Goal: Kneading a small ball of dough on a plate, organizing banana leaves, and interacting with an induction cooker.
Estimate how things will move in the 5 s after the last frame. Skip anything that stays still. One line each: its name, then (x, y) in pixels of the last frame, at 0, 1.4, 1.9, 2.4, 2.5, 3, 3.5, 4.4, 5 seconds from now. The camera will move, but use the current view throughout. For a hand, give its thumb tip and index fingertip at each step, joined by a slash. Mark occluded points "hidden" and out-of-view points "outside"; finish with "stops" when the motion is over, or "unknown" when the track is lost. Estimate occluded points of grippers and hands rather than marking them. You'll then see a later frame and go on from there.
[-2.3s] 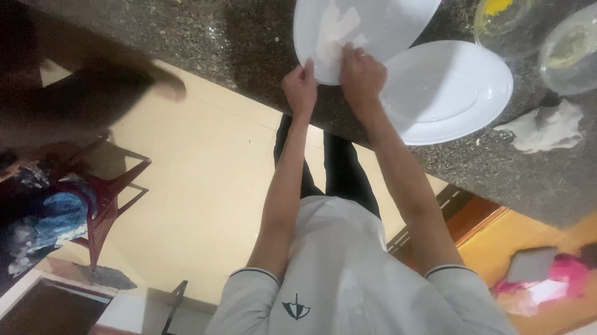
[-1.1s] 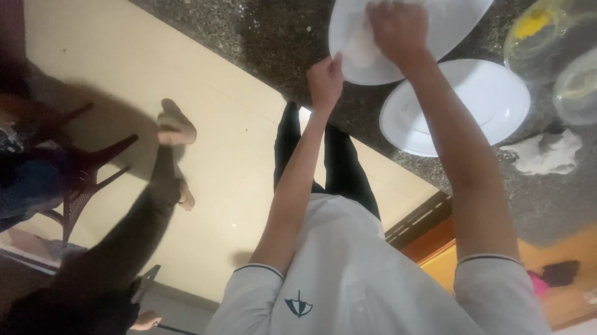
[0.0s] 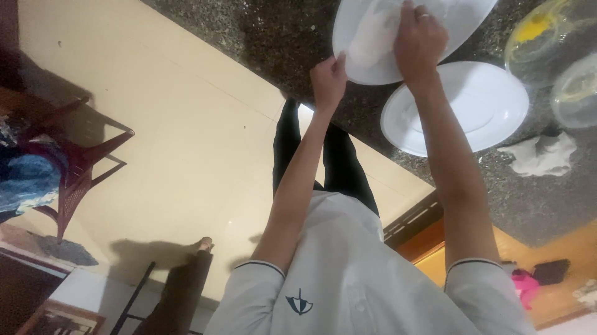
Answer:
deep white oval plate: (415, 11) (430, 1) stops
white and green flour bag: hidden hidden hidden hidden hidden (424, 8) (367, 24) (349, 17) (346, 10)
left hand: (345, 53)/(348, 74) (304, 53)/(314, 62) (397, 35)/(373, 17) (524, 15)/outside outside (333, 6)/outside (290, 25)/outside (292, 14)/outside (280, 8)/outside

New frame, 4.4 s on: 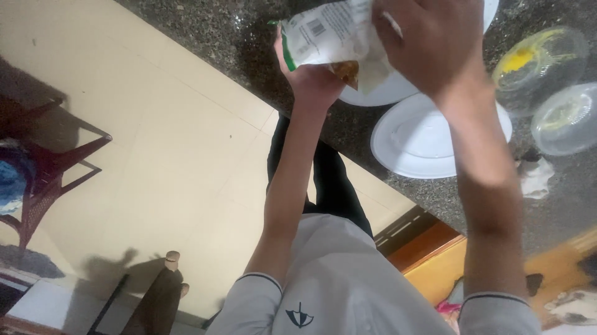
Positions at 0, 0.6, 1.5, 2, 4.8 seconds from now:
white and green flour bag: (338, 37) (335, 31) (344, 30) (341, 29) (332, 25)
left hand: (279, 31)/(323, 15) (267, 25)/(312, 4) (271, 16)/outside (283, 11)/outside (277, 11)/outside

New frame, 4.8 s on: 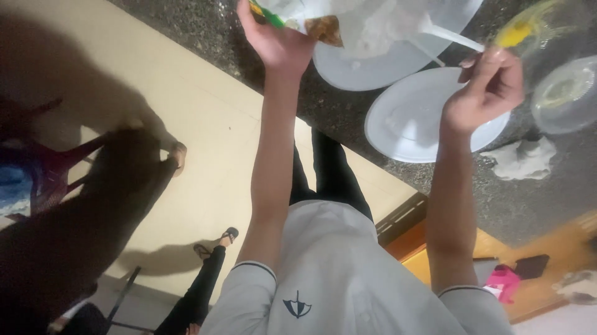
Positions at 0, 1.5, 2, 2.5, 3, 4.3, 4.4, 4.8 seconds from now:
deep white oval plate: (399, 13) (399, 13) (399, 13) (395, 3) (388, 15) (387, 31) stops
white dough: (366, 39) (366, 39) (366, 39) (366, 39) (364, 25) (360, 31) (361, 30) (357, 37)
white plastic spoon: (422, 48) (422, 48) (422, 48) (398, 43) (422, 9) (367, 35) (364, 38) (392, 25)
left hand: outside (377, 39)/(373, 36) (309, 39)/(289, 30) (316, 50)/(316, 50) (318, 57)/(319, 51) (316, 58)/(318, 53) (316, 57)/(318, 55) (317, 57)/(320, 62)

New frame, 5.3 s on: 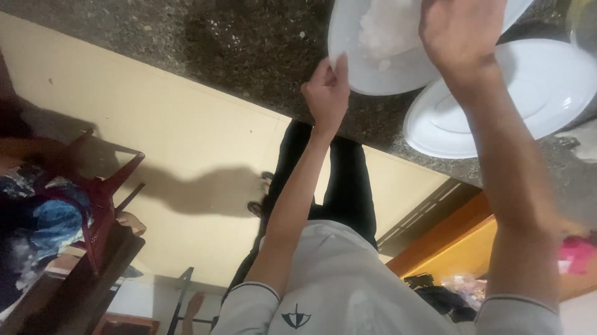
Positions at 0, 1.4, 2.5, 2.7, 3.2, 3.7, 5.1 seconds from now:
white plastic spoon: hidden hidden (442, 19) (440, 28) (427, 34) (422, 33) (392, 47)
left hand: (346, 63)/(347, 59) (349, 62)/(347, 78) (350, 62)/(350, 72) (352, 62)/(350, 76) stops
right hand: outside (454, 31)/(452, 13) (453, 33)/(456, 26) (443, 34)/(453, 32) (431, 42)/(432, 58) (421, 47)/(421, 62) (405, 51)/(386, 47)

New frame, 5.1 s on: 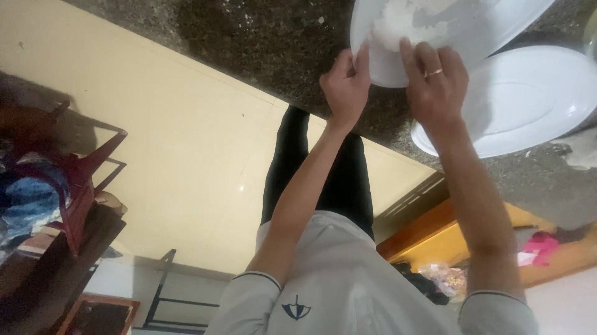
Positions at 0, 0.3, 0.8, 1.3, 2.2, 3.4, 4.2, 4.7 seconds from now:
white plastic spoon: (408, 41) (437, 19) (421, 11) (420, 25) (460, 5) (432, 19) (474, 17) (436, 42)
right hand: (423, 46)/(405, 40) (456, 28)/(444, 34) (440, 36)/(424, 9) (439, 39)/(423, 22) (466, 11)/outside (444, 38)/(440, 13) (470, 35)/(475, 14) (433, 55)/(438, 39)

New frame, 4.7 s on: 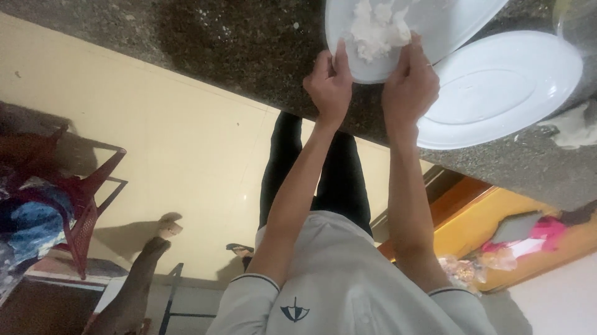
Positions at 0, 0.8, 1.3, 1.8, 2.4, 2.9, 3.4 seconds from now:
deep white oval plate: (415, 8) (408, 9) (412, 5) (411, 6) (403, 12) (398, 10) (399, 15)
white dough: (379, 30) (362, 28) (373, 31) (364, 32) stops
white plastic spoon: (409, 37) (378, 37) (398, 35) (374, 46) (354, 48) (355, 63) (345, 56)
left hand: (343, 50)/(341, 72) (342, 53)/(341, 71) (344, 51)/(342, 69) (342, 50)/(342, 68) (338, 53)/(345, 65) (338, 56)/(346, 59) (337, 57)/(343, 52)
right hand: (408, 50)/(411, 34) (379, 51)/(376, 34) (404, 53)/(408, 32) (400, 54)/(377, 46) (372, 44)/(351, 44) (384, 56)/(357, 59) (371, 44)/(350, 48)

